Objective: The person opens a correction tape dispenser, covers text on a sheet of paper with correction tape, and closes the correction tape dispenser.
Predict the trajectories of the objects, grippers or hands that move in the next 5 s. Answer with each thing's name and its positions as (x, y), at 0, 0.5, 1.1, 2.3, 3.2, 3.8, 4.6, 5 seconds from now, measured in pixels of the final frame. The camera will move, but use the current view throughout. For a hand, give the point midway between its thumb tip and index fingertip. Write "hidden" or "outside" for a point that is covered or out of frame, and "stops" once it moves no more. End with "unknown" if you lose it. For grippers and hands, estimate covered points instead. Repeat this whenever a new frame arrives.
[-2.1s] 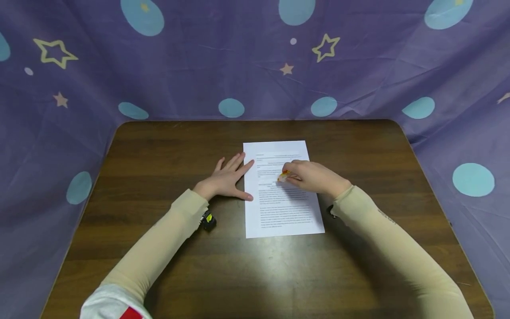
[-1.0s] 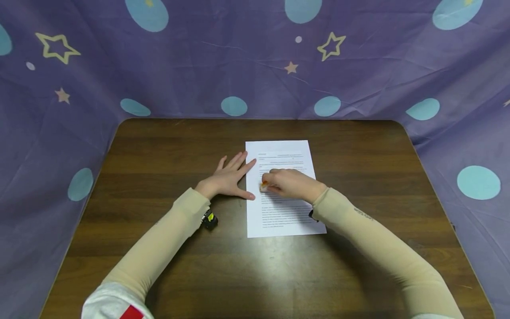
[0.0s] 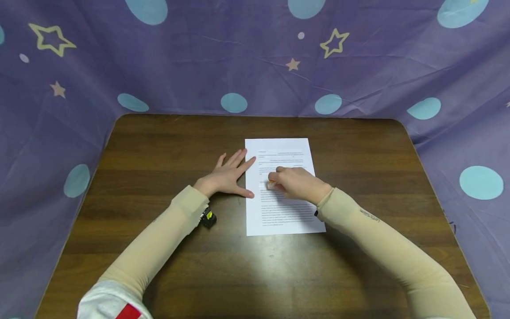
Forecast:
orange correction tape dispenser: (271, 185) (277, 178) (294, 179) (296, 183) (294, 185) (308, 185) (315, 185) (303, 184)
right hand: (271, 186) (273, 180) (291, 182) (292, 185) (292, 187) (306, 186) (312, 186) (300, 187)

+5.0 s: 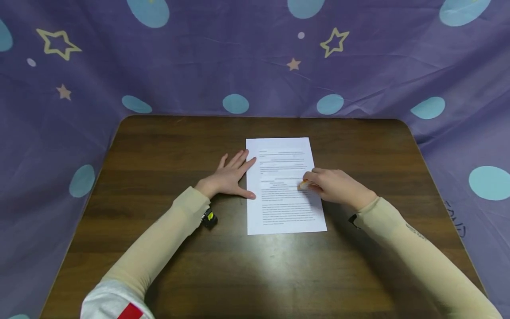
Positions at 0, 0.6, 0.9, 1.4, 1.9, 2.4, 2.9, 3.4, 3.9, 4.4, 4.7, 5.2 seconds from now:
orange correction tape dispenser: (304, 184) (272, 185) (266, 188) (264, 189) (264, 189) (270, 188) (280, 188) (288, 187) (293, 187) (296, 187) (297, 187) (290, 188)
right hand: (302, 187) (269, 188) (263, 189) (263, 190) (264, 191) (269, 192) (279, 192) (285, 193) (292, 189) (295, 188) (295, 190) (286, 190)

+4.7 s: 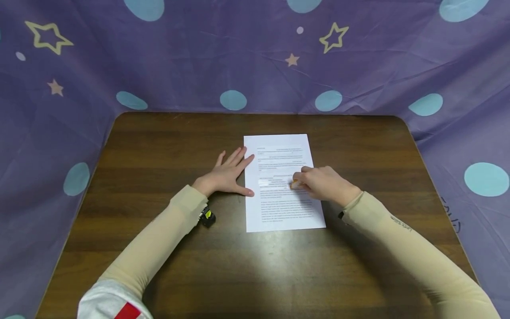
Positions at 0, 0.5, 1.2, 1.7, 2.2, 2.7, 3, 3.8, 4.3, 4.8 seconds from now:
orange correction tape dispenser: (296, 184) (288, 185) (296, 185) (304, 184) (313, 183) (315, 183) (318, 177) (303, 179) (295, 181) (293, 182)
right hand: (293, 187) (284, 188) (294, 186) (302, 185) (311, 184) (312, 183) (315, 179) (300, 181) (292, 184) (290, 183)

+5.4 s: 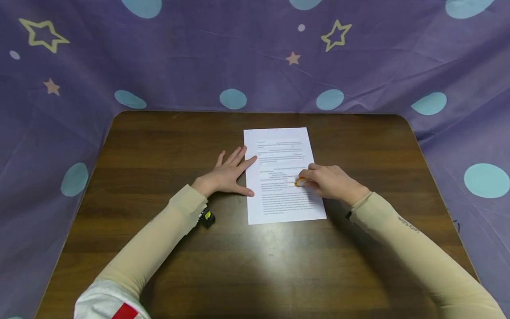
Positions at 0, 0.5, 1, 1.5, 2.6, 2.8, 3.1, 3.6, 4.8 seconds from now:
orange correction tape dispenser: (301, 182) (315, 181) (313, 180) (277, 183) (267, 185) (272, 185) (277, 185) (285, 185) (314, 183)
right hand: (298, 182) (312, 181) (310, 182) (274, 185) (265, 187) (269, 187) (276, 186) (283, 186) (312, 184)

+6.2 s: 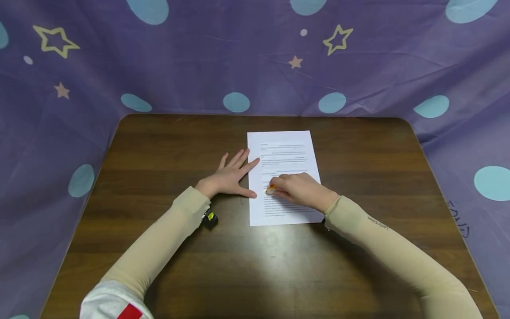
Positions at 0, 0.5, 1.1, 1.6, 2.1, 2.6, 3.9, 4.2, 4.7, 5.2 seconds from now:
orange correction tape dispenser: (271, 190) (267, 190) (269, 190) (281, 189) (294, 190) (295, 191) (280, 176) (279, 172) (268, 171) (264, 170)
printed sheet of paper: (284, 176) (284, 176) (284, 176) (284, 176) (284, 176) (286, 177) (281, 157) stops
right hand: (268, 191) (266, 192) (268, 192) (278, 193) (291, 192) (292, 191) (277, 178) (276, 174) (264, 173) (262, 173)

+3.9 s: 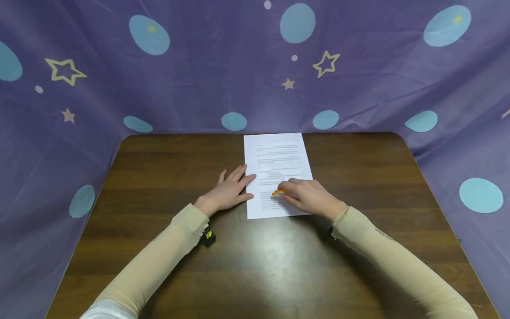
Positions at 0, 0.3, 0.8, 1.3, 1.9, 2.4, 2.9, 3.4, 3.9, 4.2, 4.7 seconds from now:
orange correction tape dispenser: (277, 192) (276, 189) (265, 188) (262, 187) (266, 187) (275, 187) (288, 187) (306, 188) (309, 186) (285, 184) (264, 189)
right hand: (275, 195) (273, 191) (262, 190) (260, 189) (265, 189) (275, 190) (287, 190) (303, 189) (305, 188) (282, 187) (260, 189)

